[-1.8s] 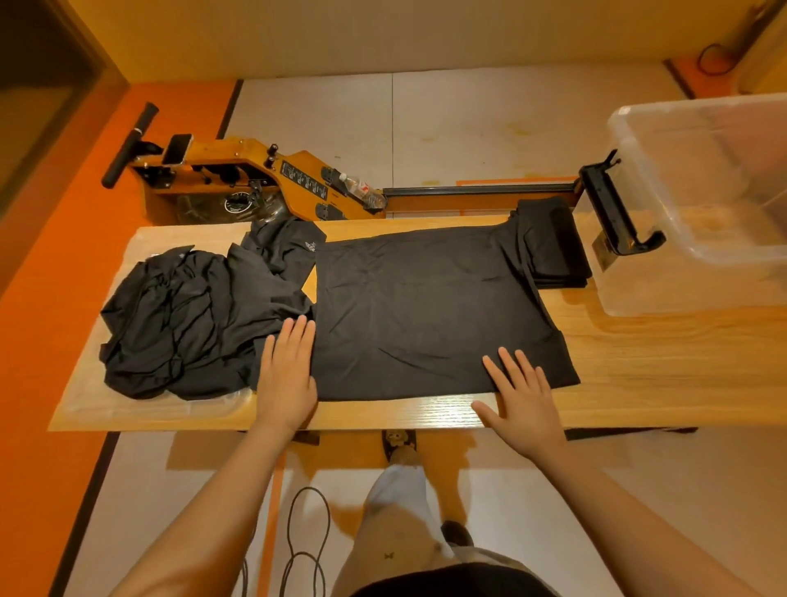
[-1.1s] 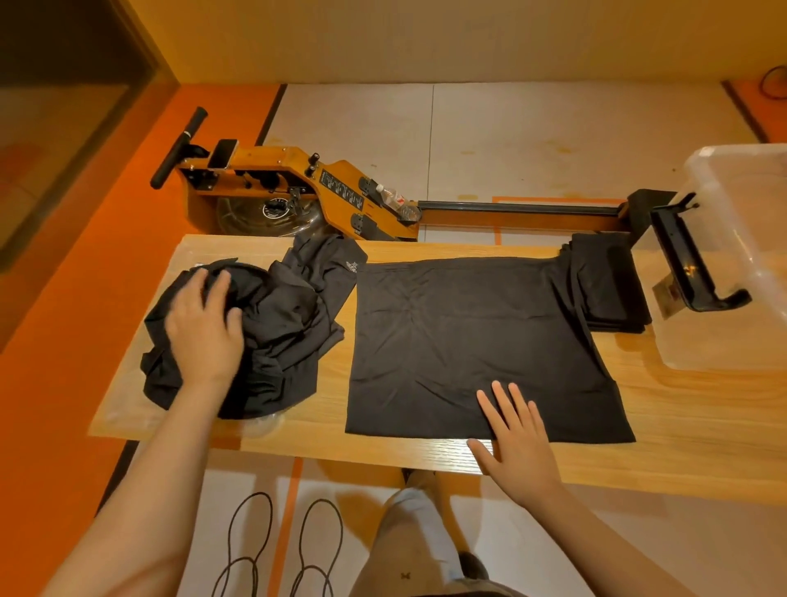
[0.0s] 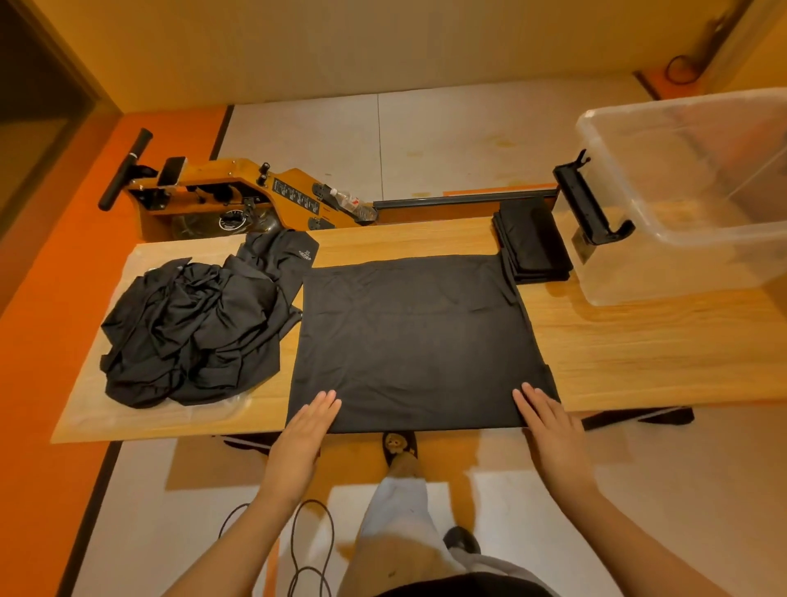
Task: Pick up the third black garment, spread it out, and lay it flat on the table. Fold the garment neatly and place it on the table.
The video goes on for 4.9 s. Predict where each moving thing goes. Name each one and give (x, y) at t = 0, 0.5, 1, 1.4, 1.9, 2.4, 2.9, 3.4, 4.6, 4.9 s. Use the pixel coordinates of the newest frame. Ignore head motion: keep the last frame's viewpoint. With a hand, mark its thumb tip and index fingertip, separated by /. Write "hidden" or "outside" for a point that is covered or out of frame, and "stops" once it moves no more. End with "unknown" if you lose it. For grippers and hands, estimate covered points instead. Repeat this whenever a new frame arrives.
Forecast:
black garment: (418, 345) (416, 322) (402, 237) (341, 173) (443, 304) (433, 317) (418, 318) (416, 339) (414, 341) (415, 347)
left hand: (294, 464)/(336, 402) (279, 366)/(294, 355) (159, 129)/(165, 123) outside (459, 135)/(459, 109) (418, 341)/(399, 312) (380, 366)/(358, 328) (319, 463)/(361, 404) (330, 432)/(335, 444) (341, 417)/(343, 433)
right hand: (541, 455)/(523, 398) (556, 353)/(545, 342) (615, 123)/(601, 130) (545, 67)/(534, 86) (588, 312)/(596, 306) (493, 370)/(489, 336) (469, 399)/(479, 359) (533, 454)/(482, 387) (505, 430)/(510, 452) (503, 429)/(520, 449)

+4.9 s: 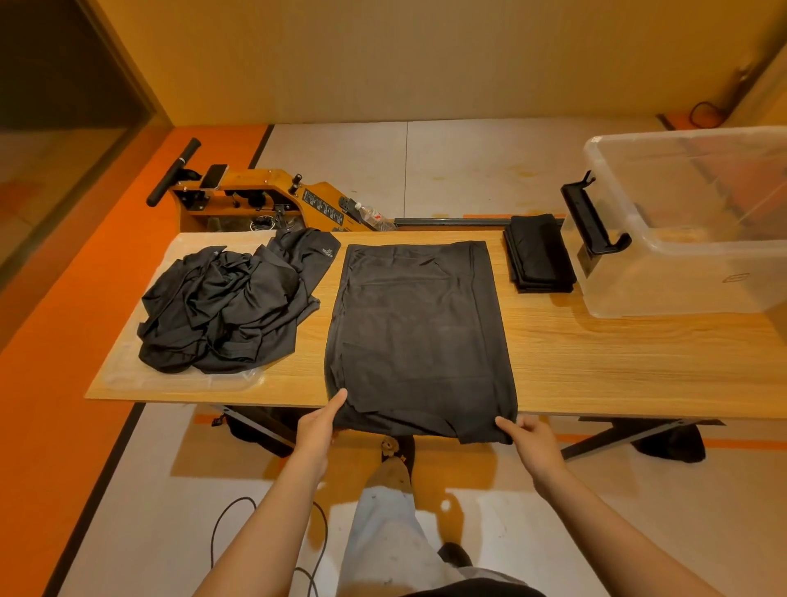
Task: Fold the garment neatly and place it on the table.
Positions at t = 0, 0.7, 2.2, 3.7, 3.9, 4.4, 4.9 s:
black garment: (421, 338) (418, 337) (416, 289) (405, 281) (403, 285) (404, 293) (420, 298)
left hand: (346, 395)/(347, 410) (333, 391)/(313, 370) (341, 321)/(325, 315) (322, 247)/(323, 244) (354, 278)/(347, 268) (378, 268)/(371, 248) (403, 333)/(415, 299)
right hand: (498, 420)/(512, 439) (526, 388)/(511, 382) (517, 321)/(514, 314) (485, 245)/(489, 247) (457, 270)/(463, 255) (429, 303)/(436, 291) (427, 361)/(433, 334)

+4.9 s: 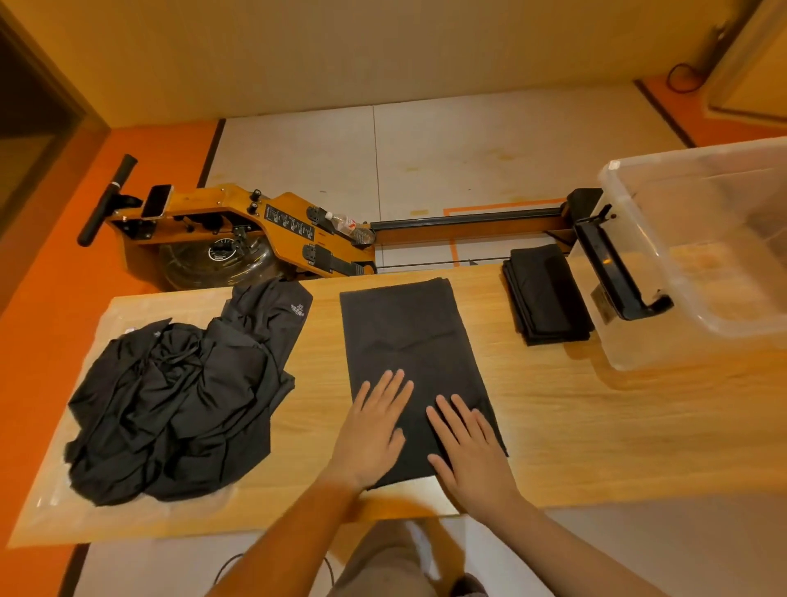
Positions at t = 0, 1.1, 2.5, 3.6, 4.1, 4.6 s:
black garment: (416, 372) (438, 448) (430, 403) (421, 402) (425, 440) (422, 456)
left hand: (399, 421)/(409, 375) (383, 522)/(391, 504) (423, 393)/(405, 365) (407, 434)/(395, 397) (370, 537)/(404, 466) (381, 501)/(394, 477)
right hand: (432, 455)/(434, 413) (513, 524)/(504, 510) (436, 388)/(429, 361) (418, 427)/(423, 394) (450, 521)/(429, 462) (458, 501)/(443, 487)

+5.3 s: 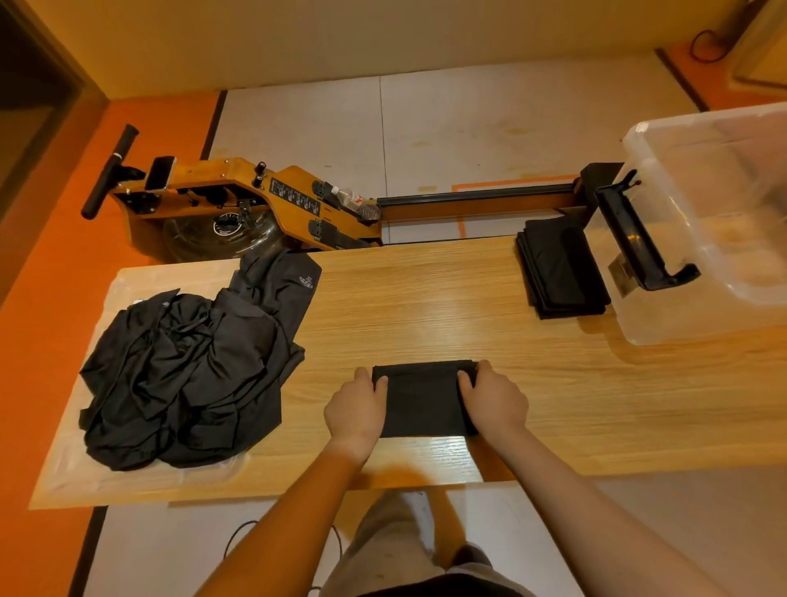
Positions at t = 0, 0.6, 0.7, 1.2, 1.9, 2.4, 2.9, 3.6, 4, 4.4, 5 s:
black garment: (425, 399) (425, 400) (426, 401) (422, 404) (421, 399) (422, 401) (421, 403) (463, 331) (478, 344) (473, 353) (556, 278)
left hand: (380, 372)/(367, 387) (409, 393)/(408, 371) (404, 382)/(407, 366) (394, 382)/(389, 366) (378, 375)/(377, 370) (407, 392)/(413, 385) (413, 390)/(415, 360) (437, 309)/(446, 300) (448, 332)/(448, 317) (461, 325)/(440, 310) (546, 215)/(541, 220)
right hand: (465, 368)/(478, 376) (441, 401)/(435, 388) (453, 393)/(446, 377) (460, 391)/(461, 376) (455, 362)/(452, 351) (430, 393)/(423, 373) (434, 398)/(437, 370) (490, 345)/(489, 326) (492, 360)/(497, 350) (514, 335)/(521, 327) (589, 267)/(591, 279)

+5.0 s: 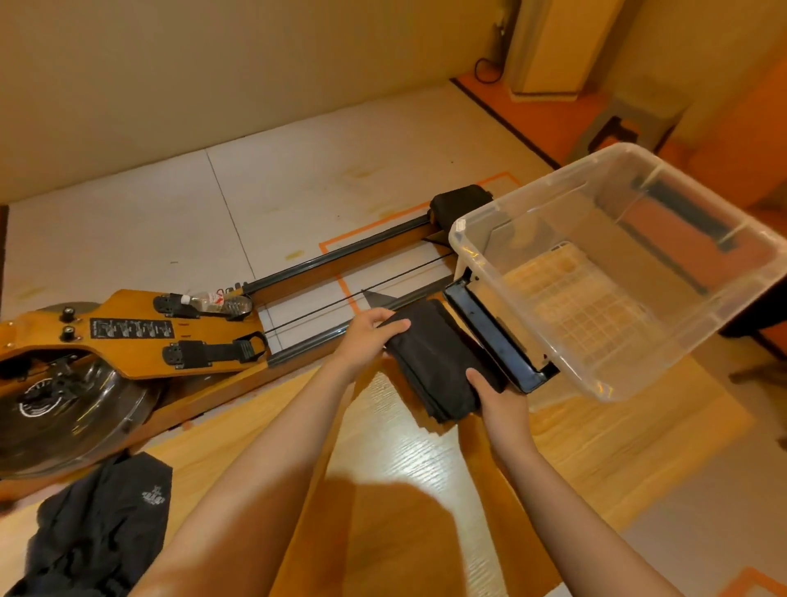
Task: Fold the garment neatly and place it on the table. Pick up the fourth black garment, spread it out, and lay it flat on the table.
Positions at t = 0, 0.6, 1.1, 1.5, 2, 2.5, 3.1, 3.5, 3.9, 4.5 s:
black garment: (105, 523) (105, 523) (105, 523) (105, 523) (105, 523) (105, 523) (142, 532) (129, 565) (150, 483) (222, 432)
left hand: (408, 322)/(405, 324) (421, 319)/(419, 310) (444, 346)/(447, 315) (448, 348)/(454, 316) (432, 347)/(432, 309) (218, 521)/(181, 474) outside outside outside outside
right hand: (467, 369)/(473, 371) (463, 373)/(490, 367) (441, 397)/(456, 367) (437, 374)/(453, 344) (424, 390)/(435, 352) (255, 511)/(254, 452) outside outside (10, 512)/(10, 530) outside

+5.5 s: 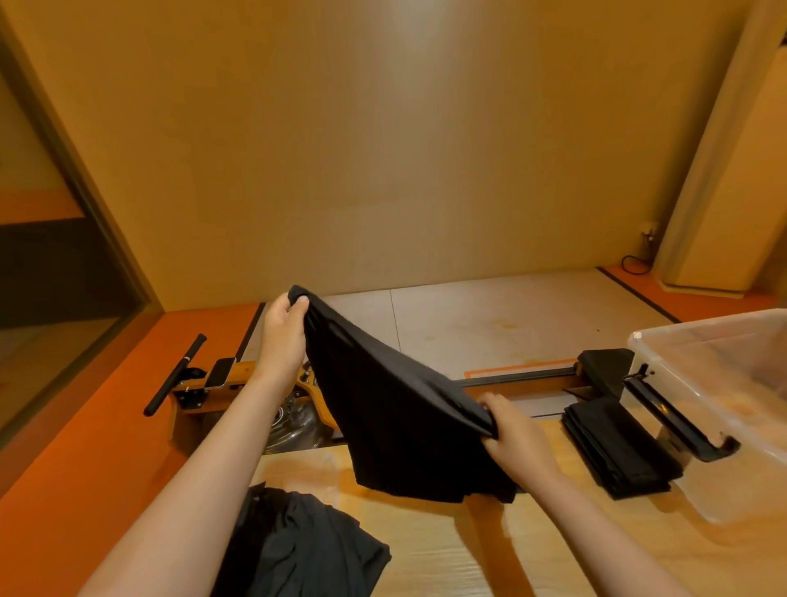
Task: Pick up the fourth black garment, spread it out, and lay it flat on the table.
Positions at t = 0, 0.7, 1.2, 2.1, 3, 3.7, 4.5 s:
black garment: (400, 418) (401, 484) (404, 487) (431, 312) (442, 324) (575, 527) outside
left hand: (302, 295)/(320, 297) (274, 447)/(276, 445) (285, 437)/(289, 445) (296, 188)/(297, 188) (274, 196)/(278, 196) (401, 547)/(410, 546) outside
right hand: (480, 428)/(472, 410) (465, 483)/(472, 467) (493, 438)/(496, 445) (559, 171)/(552, 173) (613, 192)/(610, 190) (710, 401)/(698, 397) outside/(472, 558)

